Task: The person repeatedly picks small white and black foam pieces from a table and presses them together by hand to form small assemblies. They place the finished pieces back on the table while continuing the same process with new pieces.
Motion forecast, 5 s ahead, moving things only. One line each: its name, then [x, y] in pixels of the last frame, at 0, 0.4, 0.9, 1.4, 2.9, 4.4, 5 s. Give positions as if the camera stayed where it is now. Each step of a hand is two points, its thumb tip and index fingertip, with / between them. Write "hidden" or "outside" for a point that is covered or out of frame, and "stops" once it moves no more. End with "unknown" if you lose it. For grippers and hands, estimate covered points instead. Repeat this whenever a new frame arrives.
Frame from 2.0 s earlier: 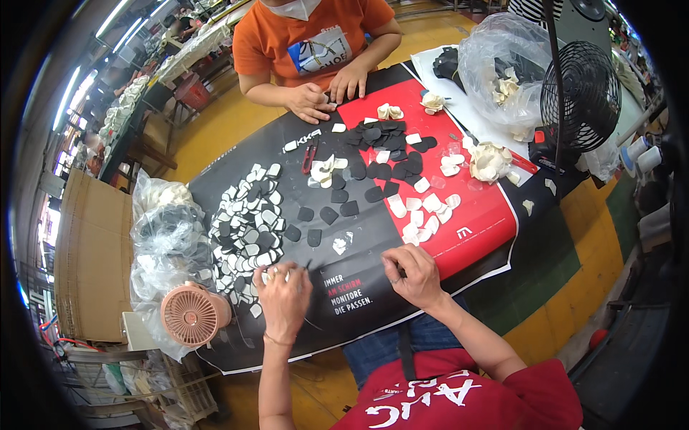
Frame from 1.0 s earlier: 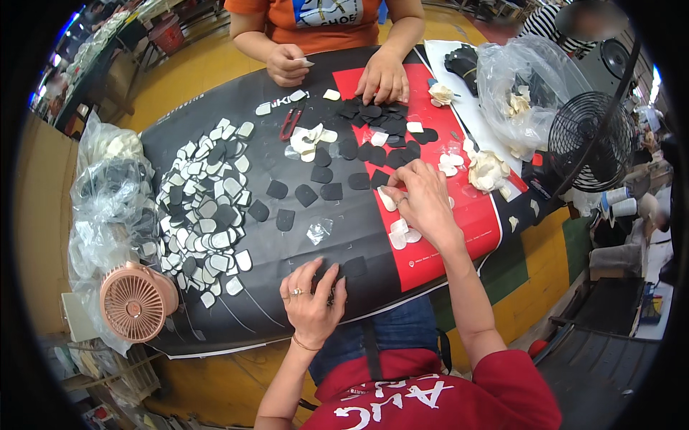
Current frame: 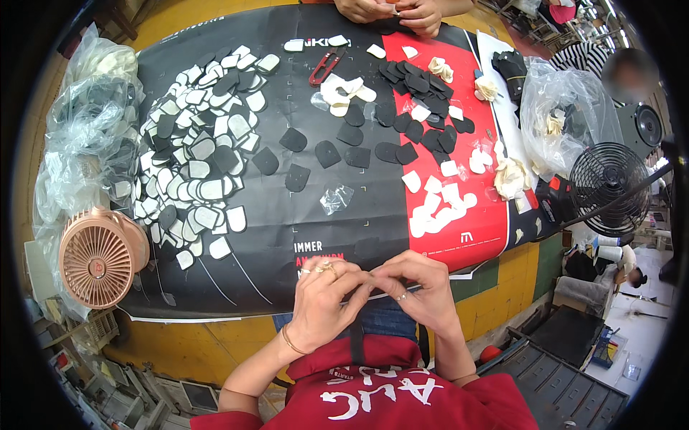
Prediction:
white foam piece: [371, 277] [372, 250] [363, 247] [362, 247] [364, 245] hidden hidden
white foam piece: [433, 185] [433, 185] [433, 185] [433, 185] [433, 185] [426, 182] [439, 214]
left hand: [368, 284]/[368, 271] [353, 273]/[355, 252] [351, 273]/[352, 253] [348, 274]/[352, 255] [346, 276]/[351, 249] [370, 241]/[375, 219] [390, 264]/[384, 239]
right hand: [378, 278]/[377, 267] [378, 248]/[380, 243] [367, 243]/[372, 241] [364, 243]/[369, 241] [373, 239]/[392, 230] [433, 185]/[438, 170] [440, 223]/[444, 220]

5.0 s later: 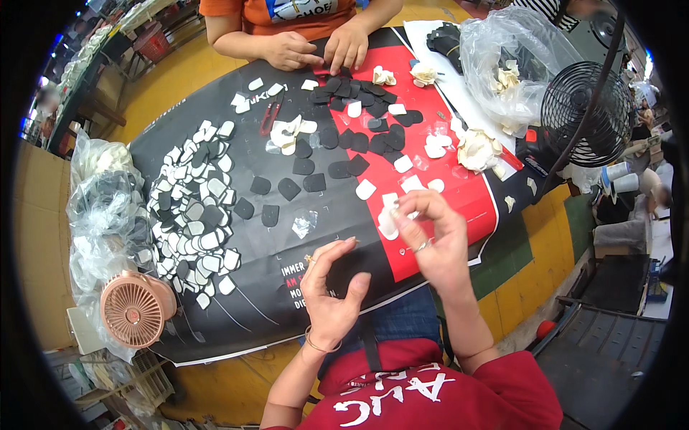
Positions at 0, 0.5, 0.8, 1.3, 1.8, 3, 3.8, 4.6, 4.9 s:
white foam piece: [396, 210] [357, 279] [352, 291] [375, 262] [392, 254] [365, 267] [362, 292] [343, 260] [344, 259]
black foam piece: [243, 209] [243, 209] [243, 209] [244, 204] [338, 259] [342, 257] [342, 257] [343, 266] [344, 265]
left hand: [365, 268]/[353, 246] [338, 286]/[346, 281] [333, 297]/[342, 289] [244, 214]/[243, 207] [321, 282]/[331, 270] [339, 294]/[332, 271] [344, 306]/[352, 302] [343, 287]/[337, 273] [341, 288]/[339, 273]
right hand: [396, 218]/[399, 214] [367, 279]/[356, 265] [361, 293]/[352, 281] [382, 262]/[381, 255] [398, 257]/[391, 244] [374, 270]/[367, 245] [370, 293]/[356, 278] [352, 256]/[353, 252] [351, 256]/[353, 251]

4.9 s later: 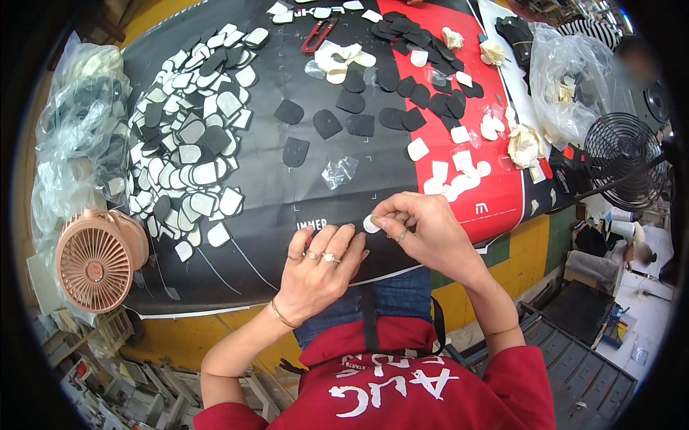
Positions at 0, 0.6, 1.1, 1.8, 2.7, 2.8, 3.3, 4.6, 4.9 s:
white foam piece: [371, 224] [375, 217] [376, 216] [430, 222] [440, 210] [460, 205] [506, 200] [364, 221] [363, 218]
clear backing film: hidden hidden hidden hidden hidden [404, 206] [363, 120] [395, 114] [395, 114]
left hand: [353, 254]/[359, 237] [353, 254]/[361, 233] [351, 255]/[361, 234] [386, 236]/[390, 223] [379, 222]/[384, 218] [387, 221]/[392, 216] [385, 152]/[380, 151] [359, 254]/[360, 232] [361, 256]/[360, 232]
right hand: [379, 220]/[380, 215] [379, 219]/[385, 214] [378, 216]/[385, 216] [409, 221]/[412, 218] [409, 242]/[424, 214] [398, 249]/[422, 209] [481, 203]/[473, 198] [371, 216]/[372, 211] [370, 214]/[371, 208]

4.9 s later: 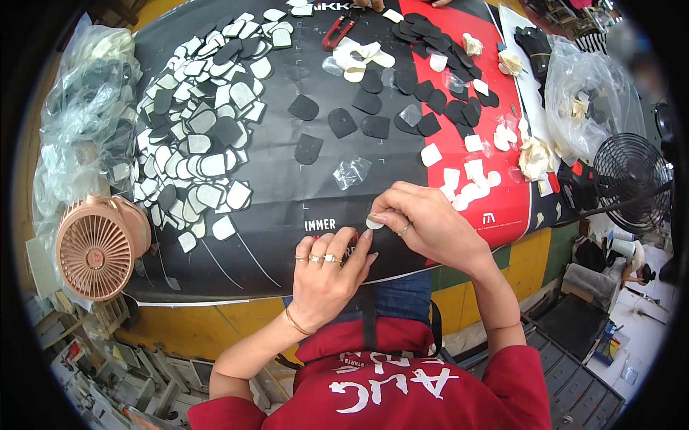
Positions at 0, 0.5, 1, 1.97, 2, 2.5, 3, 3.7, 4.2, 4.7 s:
white foam piece: [375, 223] [375, 225] [375, 225] [376, 222] [377, 222] [377, 218] [296, 202] [259, 178] stops
black foam piece: [371, 230] [372, 231] [371, 231] [376, 225] [376, 225] [377, 219] [295, 205] [258, 179] stops
white foam piece: [431, 155] [431, 155] [431, 155] [431, 155] [431, 155] [431, 155] [431, 155] [424, 217] [421, 203] [418, 201]
left hand: [366, 257]/[367, 234] [367, 254]/[364, 237] [364, 254]/[364, 236] [363, 253]/[369, 234] [363, 253]/[369, 234] [362, 252]/[366, 233] [303, 242]/[289, 215] [419, 234]/[424, 217] [411, 215]/[416, 200] [407, 215]/[414, 201]
right hand: [379, 217]/[380, 210] [378, 220]/[381, 214] [379, 222]/[382, 218] [380, 215]/[391, 216] [379, 215]/[390, 217] [387, 196]/[409, 186] [423, 176]/[440, 161] [432, 217]/[428, 214] [427, 220]/[427, 207] [427, 219]/[423, 212]

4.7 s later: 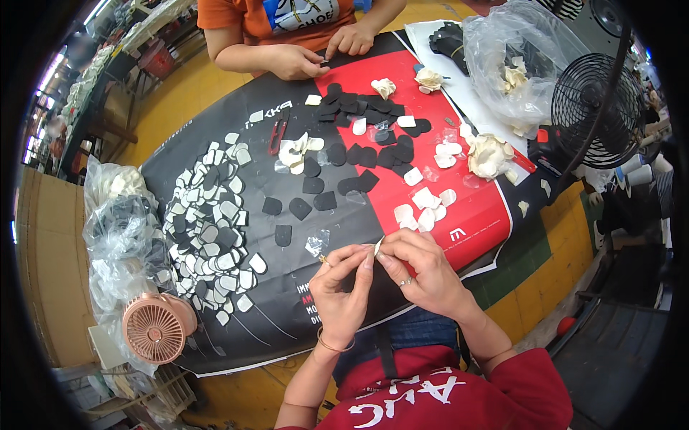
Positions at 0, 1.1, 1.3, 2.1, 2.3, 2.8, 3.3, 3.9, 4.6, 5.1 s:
white foam piece: [377, 246] [346, 241] [339, 247] [382, 260] [378, 272] [354, 281] stops
black foam piece: [283, 235] [283, 235] [283, 235] [303, 265] [346, 271] [351, 284] stops
white foam piece: hidden [379, 236] [407, 236] stops
left hand: [369, 260]/[370, 248] [331, 248]/[331, 243] [327, 255]/[328, 249] [311, 277]/[303, 266] [356, 289]/[350, 274] [362, 303]/[353, 289] stops
right hand: [381, 259]/[379, 254] [396, 246]/[399, 241] [392, 238]/[407, 220] [387, 261]/[385, 252] [380, 271]/[381, 263] [356, 278]/[365, 273] [356, 276]/[365, 271] [355, 275]/[366, 273] [356, 273]/[371, 271] [355, 270]/[368, 267]

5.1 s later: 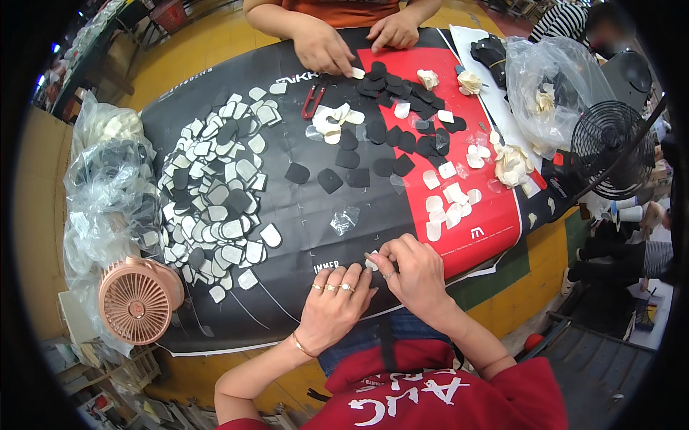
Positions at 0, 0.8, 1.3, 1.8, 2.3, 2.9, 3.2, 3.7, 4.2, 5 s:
white foam piece: [371, 263] [295, 227] stops
black foam piece: [370, 266] [295, 229] stops
white foam piece: hidden hidden [433, 195] [402, 267] [402, 248] [404, 244] [409, 250] [398, 286] [389, 269] [402, 262]
black foam piece: [297, 173] [297, 173] [297, 173] [297, 173] [298, 172] [355, 225] [383, 252] stops
left hand: [370, 293]/[366, 271] [302, 255]/[271, 215] [373, 267]/[370, 241] [382, 279]/[397, 271] [330, 211]/[321, 190] [333, 232]/[335, 221] [374, 275]/[376, 257] [391, 291]/[388, 285] [384, 278]/[383, 274] [385, 287]/[385, 271]
right hand: [374, 254]/[388, 253] [430, 201]/[439, 184] [437, 199]/[429, 200] [419, 257]/[393, 256] [404, 252]/[394, 248] [406, 250]/[396, 246] [413, 256]/[409, 249] [400, 296]/[397, 282] [398, 284]/[391, 266] [405, 266]/[401, 259]

